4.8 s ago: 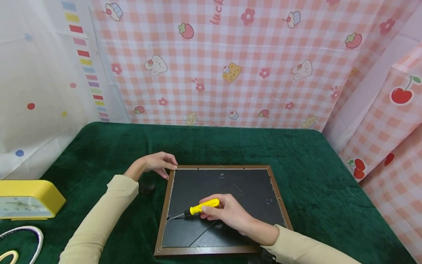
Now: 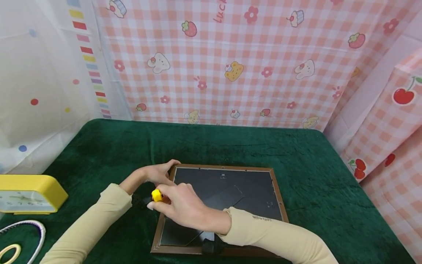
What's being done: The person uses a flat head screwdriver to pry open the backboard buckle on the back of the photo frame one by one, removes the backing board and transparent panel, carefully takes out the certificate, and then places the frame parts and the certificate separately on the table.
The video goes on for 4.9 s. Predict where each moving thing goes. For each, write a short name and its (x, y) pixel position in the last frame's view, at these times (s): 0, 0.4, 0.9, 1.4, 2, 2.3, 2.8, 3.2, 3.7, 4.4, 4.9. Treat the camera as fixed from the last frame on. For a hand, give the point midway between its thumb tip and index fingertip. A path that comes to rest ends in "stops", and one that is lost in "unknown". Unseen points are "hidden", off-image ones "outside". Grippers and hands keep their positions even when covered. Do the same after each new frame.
yellow-handled screwdriver: (157, 197) (158, 197) (173, 197) (199, 166) (249, 153) (280, 157) (308, 176) (317, 190) (322, 198) stops
right hand: (157, 201) (158, 201) (169, 193) (199, 162) (249, 149) (281, 151) (312, 167) (321, 181) (326, 191) (308, 178) (247, 184)

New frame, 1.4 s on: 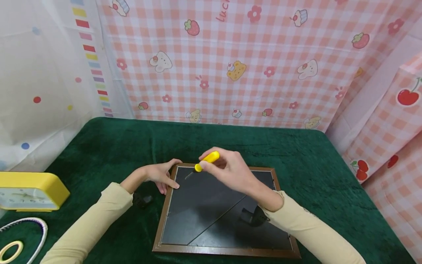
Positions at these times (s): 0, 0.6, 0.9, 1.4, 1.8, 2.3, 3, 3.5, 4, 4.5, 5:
yellow-handled screwdriver: (201, 166) (252, 153) (282, 158) (310, 177) (320, 191) (324, 199) (327, 201) stops
right hand: (201, 162) (251, 149) (283, 151) (314, 167) (323, 182) (328, 192) (310, 178) (248, 184) (225, 197) stops

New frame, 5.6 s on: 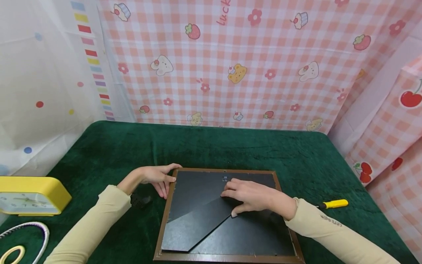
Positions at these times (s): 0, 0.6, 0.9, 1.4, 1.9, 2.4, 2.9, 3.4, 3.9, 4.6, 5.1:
black backing board: (226, 209) (227, 208) (229, 204) (231, 202) (231, 198) (229, 196) (236, 200) (237, 202) (237, 202) (240, 197) (268, 153)
right hand: (224, 203) (225, 201) (227, 198) (229, 195) (229, 192) (228, 189) (233, 190) (239, 180) (274, 166) (280, 167) (313, 159)

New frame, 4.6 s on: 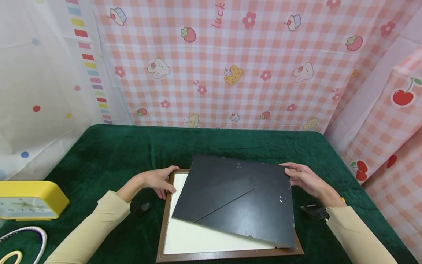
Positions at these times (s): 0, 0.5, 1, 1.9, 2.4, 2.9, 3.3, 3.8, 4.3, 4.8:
black backing board: (237, 197) (264, 153) (299, 146) (304, 157) (304, 159) stops
right hand: (277, 166) (309, 158) (341, 165) (343, 174) (345, 174) (340, 167) (278, 167) (222, 209) (191, 232) (174, 239)

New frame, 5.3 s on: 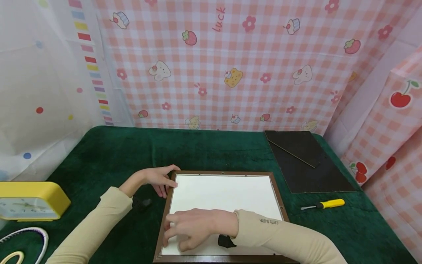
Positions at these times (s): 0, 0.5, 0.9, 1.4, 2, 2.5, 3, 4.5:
red-bordered certificate: (225, 202) (225, 202) (225, 202) (225, 202) (226, 202) (226, 200) (236, 216) (285, 177)
right hand: (174, 241) (175, 246) (171, 245) (172, 246) (173, 245) (176, 225) (207, 188) (315, 153)

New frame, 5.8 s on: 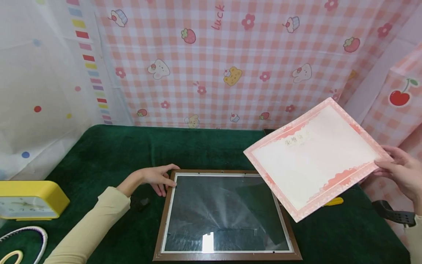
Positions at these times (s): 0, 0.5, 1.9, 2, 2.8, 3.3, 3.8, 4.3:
red-bordered certificate: (315, 159) (282, 140) (225, 147) stops
left hand: (180, 174) (179, 174) (179, 174) (179, 174) (179, 174) (179, 172) (176, 172) (178, 165)
right hand: (365, 152) (322, 153) (262, 155) (261, 156) (248, 160) (206, 228) (204, 252) (206, 251)

